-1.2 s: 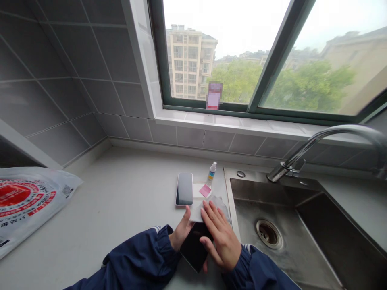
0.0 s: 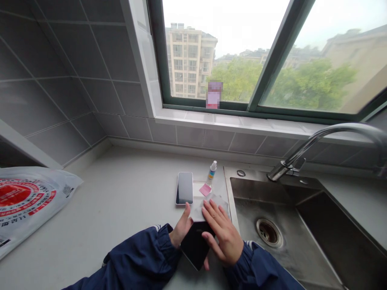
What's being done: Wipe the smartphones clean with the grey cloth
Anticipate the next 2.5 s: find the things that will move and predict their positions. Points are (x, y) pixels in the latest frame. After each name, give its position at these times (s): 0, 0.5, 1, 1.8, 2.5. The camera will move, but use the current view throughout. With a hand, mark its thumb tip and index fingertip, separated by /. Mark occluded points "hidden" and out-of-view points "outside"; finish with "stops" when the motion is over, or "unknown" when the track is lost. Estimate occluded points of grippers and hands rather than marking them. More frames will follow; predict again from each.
black smartphone: (201, 237) (201, 227) (202, 237) (203, 229) (205, 223)
grey cloth: (209, 210) (195, 234) (211, 208) (216, 211) (202, 229)
left hand: (190, 201)/(213, 204) (186, 198)/(214, 213) (192, 202)/(216, 207) unknown
right hand: (206, 233)/(202, 210) (191, 281)/(183, 241) (206, 233)/(204, 207) (205, 239)/(204, 210) (199, 271)/(192, 232)

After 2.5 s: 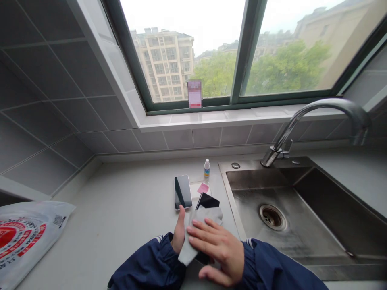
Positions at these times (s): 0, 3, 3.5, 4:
grey cloth: (200, 231) (198, 232) (209, 209) (207, 208)
right hand: (202, 274)/(190, 237) outside/(185, 253) (205, 236)/(201, 209) (206, 233)/(200, 209)

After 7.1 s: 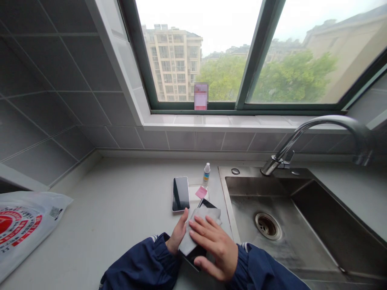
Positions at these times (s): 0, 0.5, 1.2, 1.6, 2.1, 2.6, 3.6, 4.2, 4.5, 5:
black smartphone: (199, 233) (199, 230) (197, 228) (196, 227) (193, 224) (194, 225) (200, 249) (200, 246) (202, 253) (204, 257)
grey cloth: (199, 229) (192, 244) (193, 242) (194, 235) (193, 233) (195, 234) (202, 216) (210, 214) stops
right hand: (198, 260)/(189, 231) outside/(178, 261) outside/(181, 250) outside/(181, 254) (194, 257)/(185, 250) (190, 262)/(182, 249) (212, 225)/(208, 206) (218, 209)/(215, 205) (216, 211)/(212, 209) (215, 214)/(211, 210)

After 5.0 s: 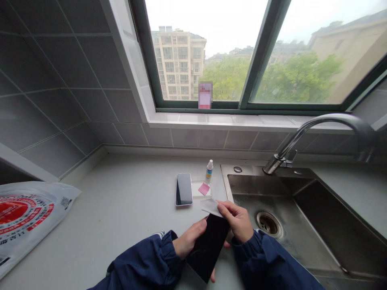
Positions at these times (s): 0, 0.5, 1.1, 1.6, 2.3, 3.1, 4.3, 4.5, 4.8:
black smartphone: (208, 246) (204, 237) (207, 241) (200, 231) (200, 227) (200, 228) (203, 228) (202, 227) (202, 231)
grey cloth: (214, 209) (215, 206) (215, 205) (218, 202) (218, 201) (223, 210) (224, 205) (227, 196) (208, 199)
left hand: (208, 220)/(222, 221) (197, 210)/(225, 236) (202, 213)/(227, 238) (195, 205)/(220, 216) (194, 204)/(218, 214) (195, 204)/(218, 213) (194, 208)/(218, 215) (193, 206)/(217, 212) (195, 207)/(215, 208)
right hand: (219, 207)/(214, 204) (221, 203)/(217, 203) (220, 203)/(217, 205) (224, 201)/(216, 196) (223, 201)/(217, 198) (223, 200)/(215, 200) (226, 197)/(221, 202) (232, 194)/(227, 193) (215, 214)/(212, 204)

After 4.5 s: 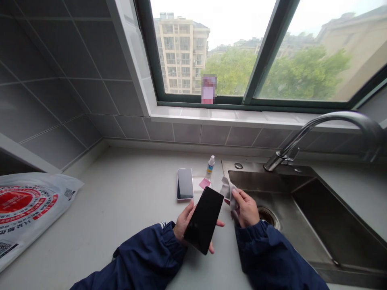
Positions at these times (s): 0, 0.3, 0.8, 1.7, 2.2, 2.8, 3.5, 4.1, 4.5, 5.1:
black smartphone: (204, 220) (203, 224) (203, 219) (204, 223) (205, 225) (201, 212) (204, 216) (204, 229) (205, 229) (203, 210)
grey cloth: (228, 192) (209, 194) (202, 205) (206, 197) (207, 201) (193, 223) (188, 225) (208, 200) (207, 192) (204, 190)
left hand: (195, 200)/(219, 206) (197, 202)/(216, 202) (194, 198)/(214, 202) (194, 199)/(215, 198) (197, 201)/(216, 200) (184, 195)/(212, 203) (187, 197)/(219, 220) (195, 206)/(217, 201) (201, 208)/(216, 203) (196, 201)/(201, 191)
right hand: (233, 189)/(228, 189) (217, 209)/(213, 199) (207, 227)/(200, 209) (208, 220)/(205, 199) (206, 228)/(202, 204) (202, 251)/(189, 239) (200, 247)/(190, 228) (210, 220)/(206, 199) (214, 214)/(212, 194) (213, 215)/(209, 197)

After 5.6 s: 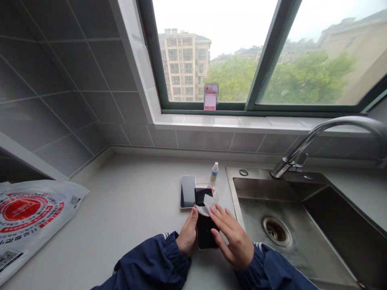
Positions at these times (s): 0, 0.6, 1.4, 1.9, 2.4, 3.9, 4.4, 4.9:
black smartphone: (207, 218) (204, 217) (212, 223) (211, 223) hidden (213, 228) (213, 231) (213, 234)
grey cloth: (209, 206) (207, 225) (211, 208) (209, 206) (207, 217) (211, 210) (208, 214) (211, 209)
left hand: (195, 207)/(209, 202) (188, 204)/(206, 197) (196, 212)/(215, 208) (195, 211)/(216, 209) unknown
right hand: (218, 230)/(209, 214) (216, 230)/(209, 219) (220, 222)/(217, 204) (221, 222)/(217, 205) (218, 226)/(211, 212) (211, 237)/(210, 210) (212, 240)/(206, 215) (215, 229)/(213, 207)

